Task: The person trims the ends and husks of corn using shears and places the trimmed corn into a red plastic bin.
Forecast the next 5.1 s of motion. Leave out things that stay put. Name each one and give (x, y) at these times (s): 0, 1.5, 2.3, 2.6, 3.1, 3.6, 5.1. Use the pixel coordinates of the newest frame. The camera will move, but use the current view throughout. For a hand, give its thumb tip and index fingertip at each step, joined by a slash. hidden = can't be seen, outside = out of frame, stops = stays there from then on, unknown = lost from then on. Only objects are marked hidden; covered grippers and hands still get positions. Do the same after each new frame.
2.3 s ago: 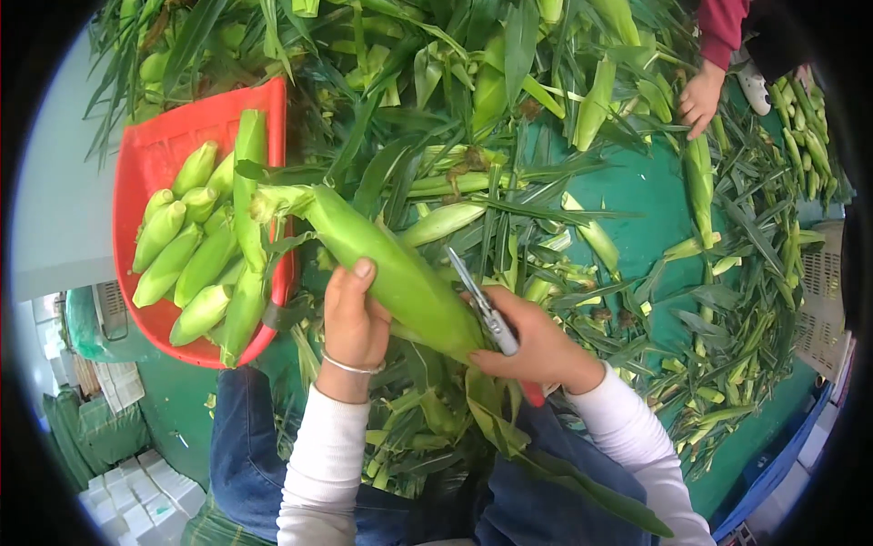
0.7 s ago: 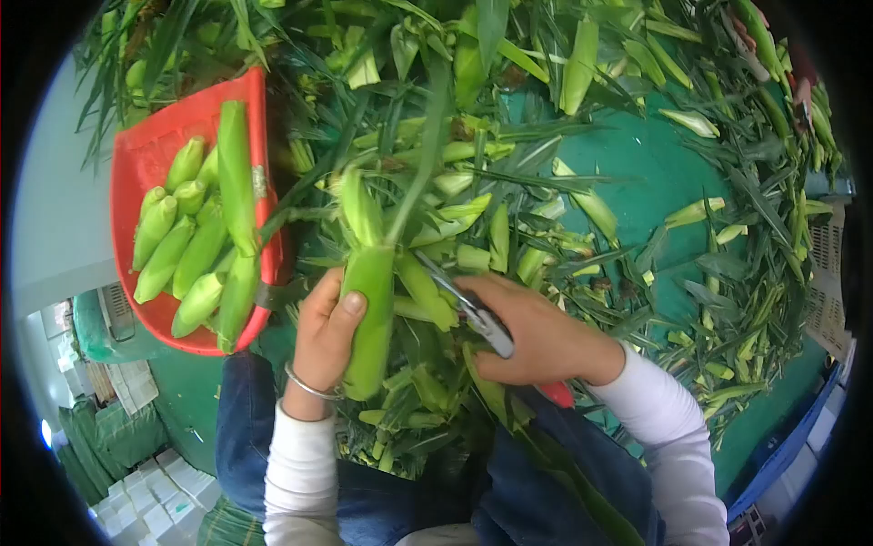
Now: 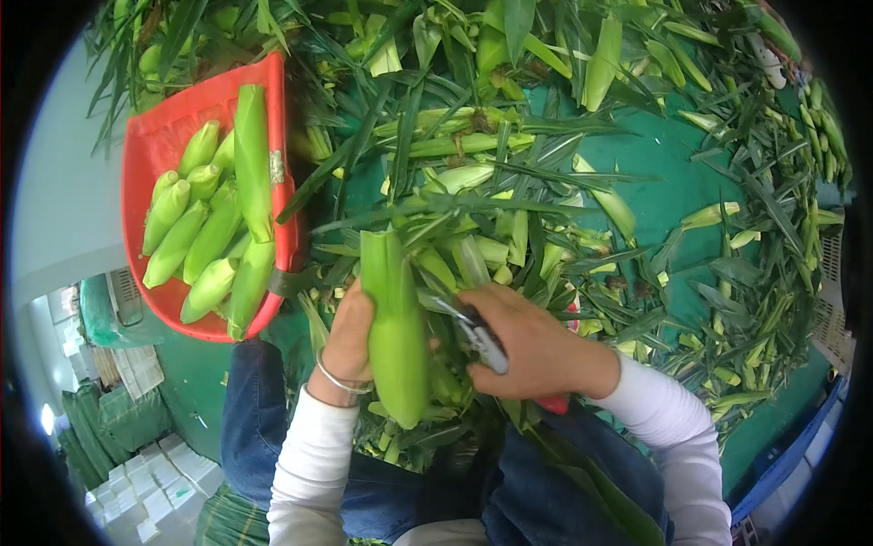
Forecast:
red-handled pruning shears: (484, 341) (493, 280) (555, 71) (560, 293) (501, 286) (507, 302) (474, 305)
green ear of corn: (396, 328) (402, 320) (224, 248) stops
green ear of corn: hidden hidden outside (440, 252) (346, 236) (349, 296) (430, 288)
left hand: (357, 291)/(410, 272) (313, 353)/(367, 357) (282, 218)/(289, 198) (378, 190)/(403, 177) (282, 268)/(293, 233) (263, 266)/(304, 239) (437, 327)/(396, 264)
right hand: (478, 362)/(465, 305) (483, 326)/(455, 264) (513, 63)/(531, 40) (542, 325)/(540, 276) (492, 318)/(480, 246) (492, 335)/(480, 281) (430, 354)/(445, 266)

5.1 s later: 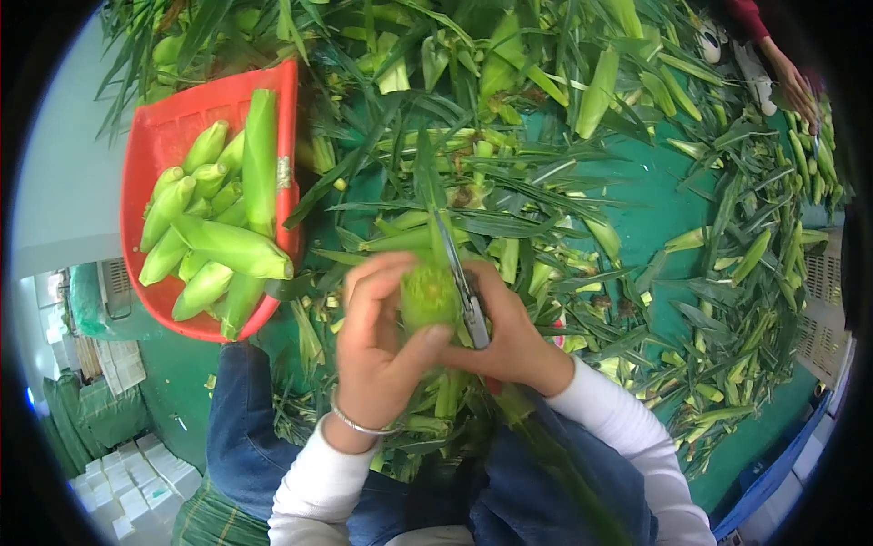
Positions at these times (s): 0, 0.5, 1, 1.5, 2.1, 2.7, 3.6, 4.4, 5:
red-handled pruning shears: (472, 314) (488, 338) (486, 321) (449, 347) (518, 153) (579, 266) hidden (413, 393) hidden
green ear of corn: (430, 298) (464, 279) (466, 298) (382, 303) (144, 200) stops
heap of loose corn husks and leaves: (443, 246) (443, 246) (443, 246) (443, 246) (479, 262) (443, 388) (446, 383) (333, 390) (359, 494)
left hand: (443, 328)/(407, 270) (460, 324)/(466, 337) (504, 379)/(502, 361) (367, 304)/(300, 249) (463, 195)/(443, 142) (373, 415)/(384, 402) (469, 357)/(467, 304) (299, 393)/(288, 375) (270, 499)/(263, 487)
right hand: (429, 358)/(447, 276) (449, 356)/(450, 277) (467, 337)/(442, 303) (421, 396)/(420, 307) (501, 165)/(522, 133) (556, 289)/(572, 242) (627, 438)/(641, 421) (426, 363)/(420, 339) (590, 396)/(592, 376)

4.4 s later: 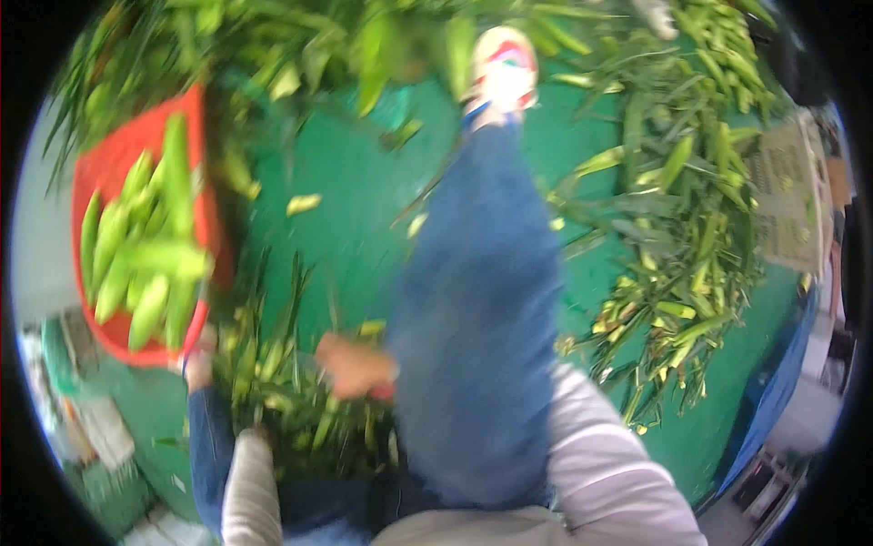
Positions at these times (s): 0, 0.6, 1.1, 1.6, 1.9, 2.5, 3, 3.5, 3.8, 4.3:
red-handled pruning shears: (357, 379) hidden hidden (644, 377) (587, 288) (400, 86) (431, 161) (291, 325) (318, 292) (335, 272)
heap of loose corn husks and leaves: (300, 409) (356, 515) (310, 512) stops
green ear of corn: (374, 61) (374, 61) (374, 61) (374, 61) (374, 61) (374, 57) (357, 151) (254, 412) (274, 351) (274, 351)
left hand: (263, 415)/(250, 399) (261, 526)/(252, 517) (397, 364)/(397, 348) (344, 471)/(314, 456) (341, 450)/(314, 437) (404, 428)/(386, 427) (463, 426)/(457, 429) (235, 419)/(236, 393) (268, 361)/(280, 345) (262, 395)/(277, 379)
right hand: (362, 346)/(351, 324) (540, 341)/(534, 320) (619, 357)/(626, 333) (621, 363)/(635, 352) (616, 243)/(633, 225) (374, 72)/(412, 63) (374, 164)/(385, 152) (335, 365)/(269, 326) (332, 302)/(303, 294) (343, 291)/(320, 270)

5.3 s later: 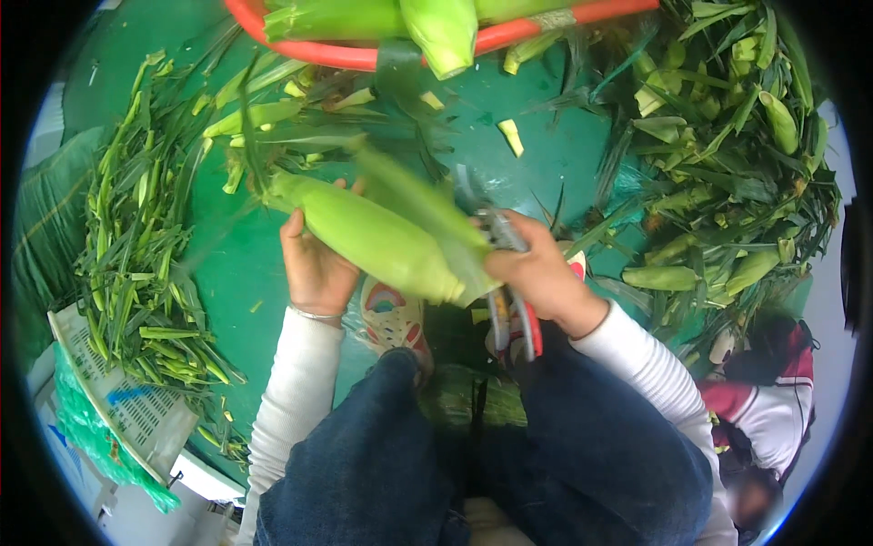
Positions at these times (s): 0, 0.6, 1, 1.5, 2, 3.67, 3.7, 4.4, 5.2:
red-handled pruning shears: (505, 253) (476, 267) (504, 281) (567, 299) (566, 290) (600, 264) (598, 265) (543, 306) hidden
green ear of corn: (375, 242) (389, 268) (389, 284) (401, 284) hidden hidden hidden hidden hidden
green ear of corn: hidden hidden hidden hidden hidden (484, 248) (485, 247) (463, 257) hidden
left hand: (291, 211)/(343, 187) (415, 237)/(421, 249) (422, 267)/(435, 265) (415, 244)/(430, 227) outside (451, 246)/(465, 281) (449, 243)/(463, 281) (431, 188)/(485, 202) (402, 144)/(419, 156)
right hand: (484, 264)/(473, 232) (468, 275)/(452, 235) (491, 297)/(480, 257) (564, 322)/(573, 291) (552, 317)/(563, 281) (591, 286)/(587, 241) (588, 288)/(583, 248) (520, 339)/(527, 272) (455, 276)/(453, 260)

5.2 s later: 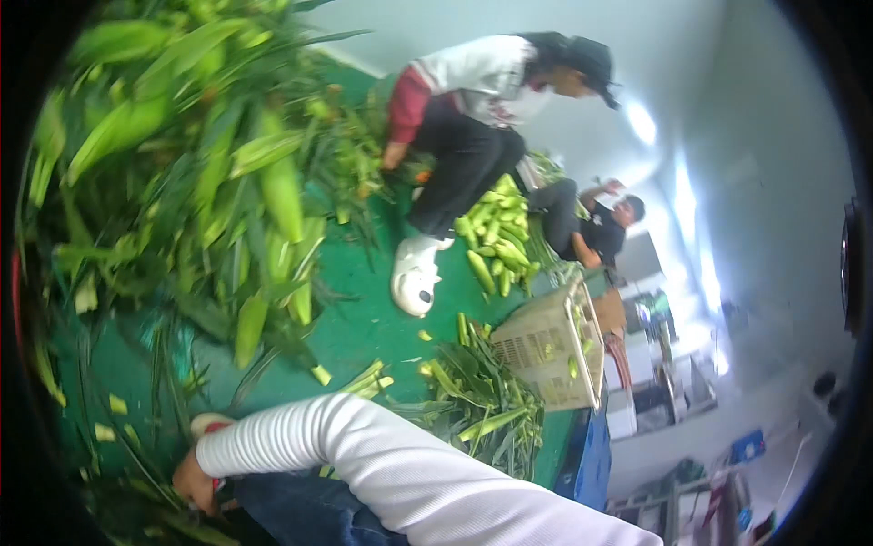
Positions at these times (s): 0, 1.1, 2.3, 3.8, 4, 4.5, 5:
red-handled pruning shears: hidden (186, 492) (190, 434) (194, 442) (212, 486) (189, 514) (181, 518)
left hand: (114, 513)/(124, 494) (152, 512)/(157, 504) unknown
right hand: (218, 515)/(209, 503) (206, 506)/(166, 482) (198, 460)/(176, 431) (213, 480)/(190, 458) (240, 505)/(192, 473) (203, 534)/(183, 517) (201, 540)/(156, 508)

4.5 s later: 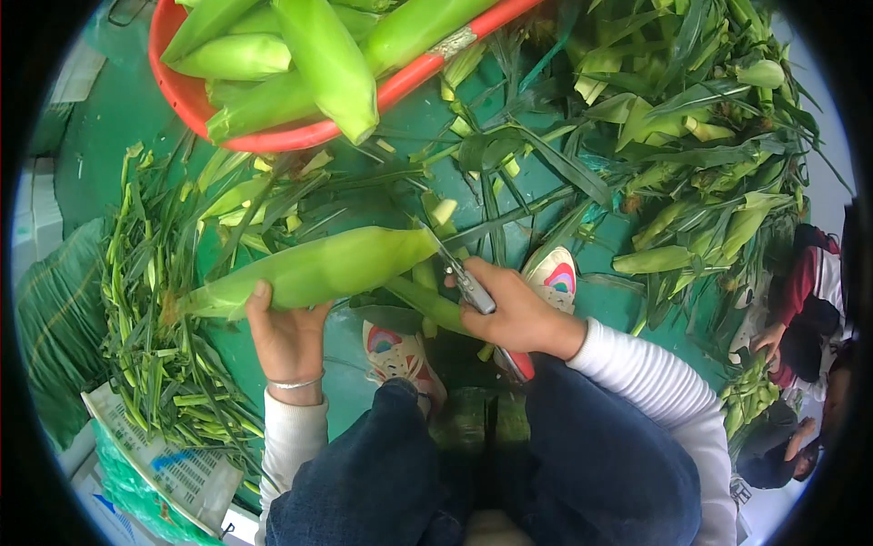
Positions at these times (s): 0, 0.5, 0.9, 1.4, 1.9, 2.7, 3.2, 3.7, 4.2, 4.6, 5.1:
red-handled pruning shears: (475, 292) (473, 287) (480, 288) (460, 297) (481, 305) (476, 310) (556, 264) (754, 19) (715, 160) (515, 282) (486, 305)
green ear of corn: (316, 270) (327, 267) (344, 269) (354, 281) (379, 294) (401, 290) (247, 58) outside outside hidden hidden
green ear of corn: hidden hidden hidden hidden hidden hidden hidden hidden (772, 144) (428, 304) (329, 277)
left hand: (256, 287)/(278, 261) (259, 286)/(284, 263) (272, 283)/(298, 261) (348, 253)/(365, 253) (361, 255)/(383, 248) (369, 237)/(404, 236) (121, 37)/(159, 2) (238, 98)/(266, 83) (389, 229)/(404, 204) (387, 284)/(386, 241) (261, 300)/(286, 283)
right hand: (464, 315)/(458, 285) (463, 319)/(450, 253) (469, 317)/(467, 279) (465, 326)/(447, 261) (476, 329)/(468, 278) (475, 322)/(469, 270) (534, 281)/(537, 253) unknown

